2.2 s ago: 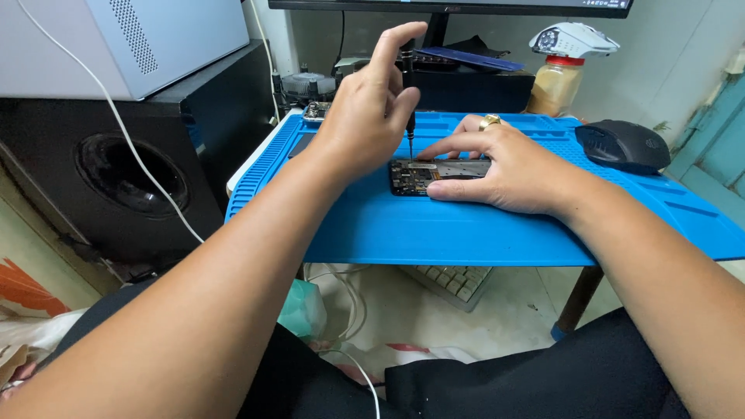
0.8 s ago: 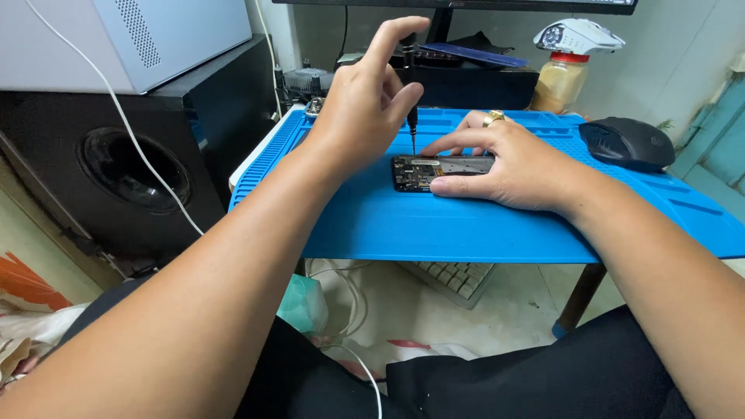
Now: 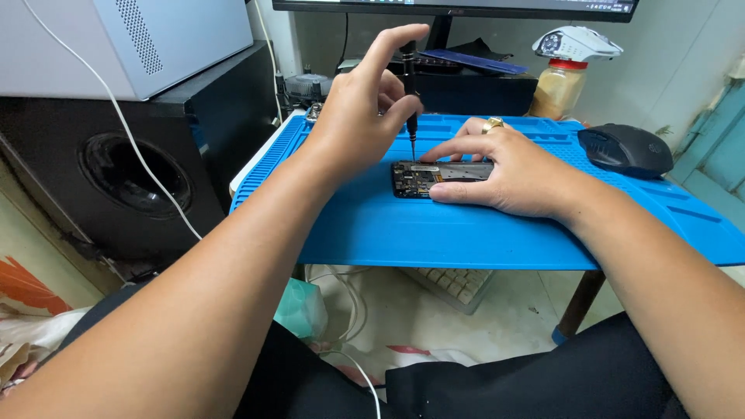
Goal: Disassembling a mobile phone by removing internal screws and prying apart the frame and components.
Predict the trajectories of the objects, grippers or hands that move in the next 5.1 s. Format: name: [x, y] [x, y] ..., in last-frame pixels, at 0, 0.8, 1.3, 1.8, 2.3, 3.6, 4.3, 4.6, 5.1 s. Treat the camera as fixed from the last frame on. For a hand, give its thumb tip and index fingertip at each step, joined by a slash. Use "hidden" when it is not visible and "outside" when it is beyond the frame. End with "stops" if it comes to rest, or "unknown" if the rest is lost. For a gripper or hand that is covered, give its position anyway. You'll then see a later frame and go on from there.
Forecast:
black precision screwdriver: [411, 100] [408, 101] [396, 86] [373, 92] [337, 73] [370, 99] [398, 126] [397, 129] [386, 115]
left hand: [413, 104]/[424, 27] [411, 111]/[417, 24] [410, 95]/[392, 9] [385, 91]/[374, 85] [353, 67]/[338, 61] [379, 93]/[357, 41] [406, 117]/[385, 78] [403, 118]/[381, 81] [397, 103]/[370, 61]
right hand: [433, 192]/[419, 162] [434, 192]/[418, 161] [433, 193]/[419, 162] [432, 191]/[418, 161] [433, 186]/[423, 159] [439, 188]/[428, 155] [437, 186]/[428, 154] [438, 187]/[429, 152] [442, 184]/[437, 156]

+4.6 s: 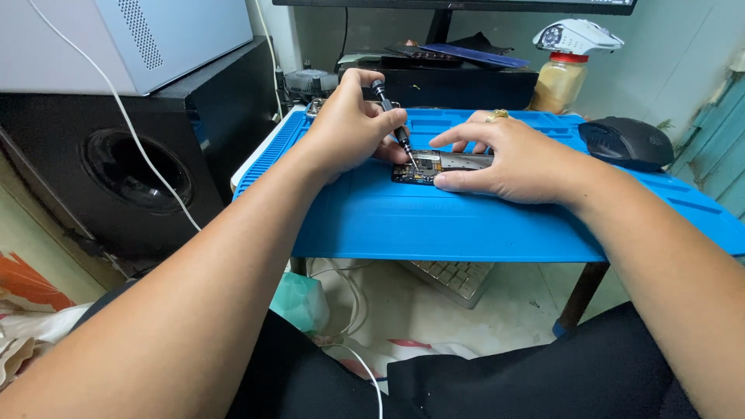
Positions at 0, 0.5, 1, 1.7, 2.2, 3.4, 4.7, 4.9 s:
black precision screwdriver: [397, 123] [386, 110] [375, 102] [380, 105] [385, 109] [386, 109] [385, 98] [380, 90]
left hand: [403, 113]/[381, 76] [397, 97]/[370, 55] [383, 91]/[355, 47] [390, 95]/[363, 49] [392, 97]/[368, 53] [396, 100]/[372, 53] [395, 86]/[378, 66] [388, 73]/[379, 66]
right hand: [439, 181]/[429, 147] [443, 179]/[437, 150] [444, 178]/[450, 179] [445, 173]/[447, 179] [443, 174]/[445, 180] [445, 172]/[446, 183] [435, 154]/[444, 145] [434, 175]/[436, 148]

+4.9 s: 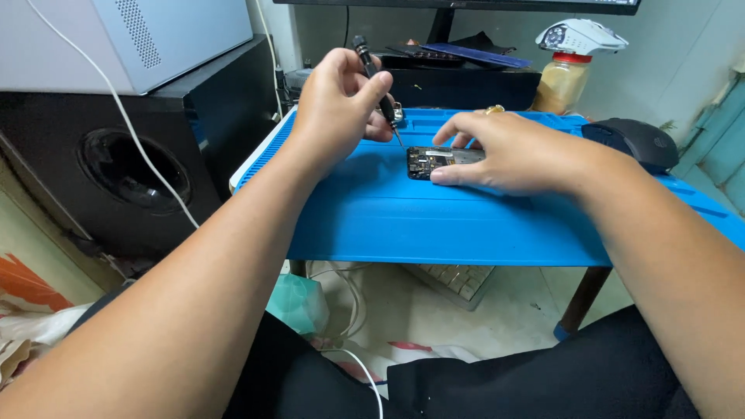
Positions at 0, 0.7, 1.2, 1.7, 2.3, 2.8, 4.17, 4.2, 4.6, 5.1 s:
black precision screwdriver: [380, 91] [385, 76] [409, 106] [411, 103] [413, 106] [407, 99] [410, 99] [412, 101] [406, 106] [413, 96]
opened smartphone with exposed circuit board: [480, 165] [509, 189] [481, 149] [478, 155] [461, 170] [469, 161] [467, 171] [466, 172] [468, 170] [470, 158]
left hand: [388, 74]/[379, 67] [383, 74]/[372, 80] [418, 107]/[421, 105] [439, 113]/[432, 110] [426, 115]/[429, 118] [416, 109]/[437, 119] [458, 112]/[419, 129] [463, 115]/[415, 131] [428, 117]/[421, 135] [418, 114]/[424, 126]
right hand: [434, 177]/[436, 150] [439, 152]/[475, 172] [497, 97]/[474, 100] [491, 98]/[474, 96] [464, 106]/[453, 102] [471, 104]/[459, 108] [465, 109]/[450, 108] [464, 110]/[449, 107] [466, 109]/[454, 108] [453, 114]/[457, 104]

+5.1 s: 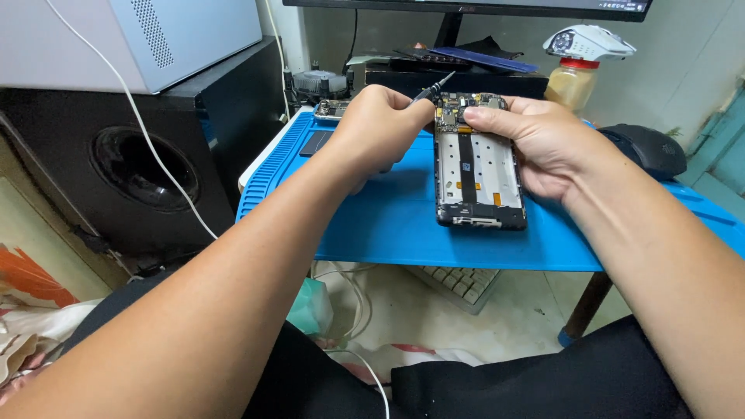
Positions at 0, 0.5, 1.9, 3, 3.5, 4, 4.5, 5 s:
black precision screwdriver: [421, 98] [406, 92] [404, 87] [419, 135] [422, 134] [422, 142] [411, 122] [385, 88]
opened smartphone with exposed circuit board: [477, 161] [458, 153] [450, 147] [543, 202] [544, 202] [543, 202] [538, 199] [499, 186]
left hand: [427, 115]/[432, 128] [441, 97]/[415, 124] [436, 87]/[433, 110] [437, 147]/[447, 141] [441, 146]/[449, 141] [448, 149]/[445, 144] [439, 119]/[431, 145] [384, 91]/[403, 91]
right hand: [461, 116]/[465, 107] [484, 107]/[463, 93] [478, 107]/[485, 93] [495, 174]/[471, 159] [492, 174]/[472, 163] [493, 173]/[473, 163] [472, 146]/[509, 180] [444, 134]/[443, 148]

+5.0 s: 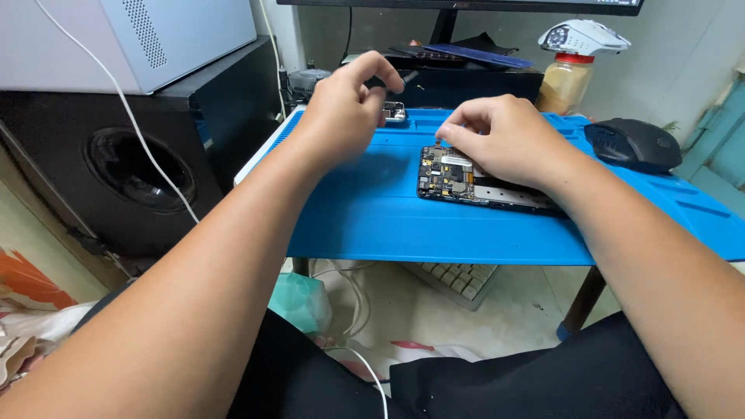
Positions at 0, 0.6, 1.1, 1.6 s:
black precision screwdriver: [380, 86] [388, 52] [362, 69] [374, 79]
opened smartphone with exposed circuit board: [495, 183] [487, 179] [480, 173] [480, 175]
left hand: [379, 89]/[398, 89] [414, 98]/[405, 44] [368, 44]/[376, 76] [381, 58]/[388, 87]
right hand: [440, 131]/[439, 146] [461, 198]/[436, 134] [453, 186]/[439, 140] [450, 173]/[438, 162]

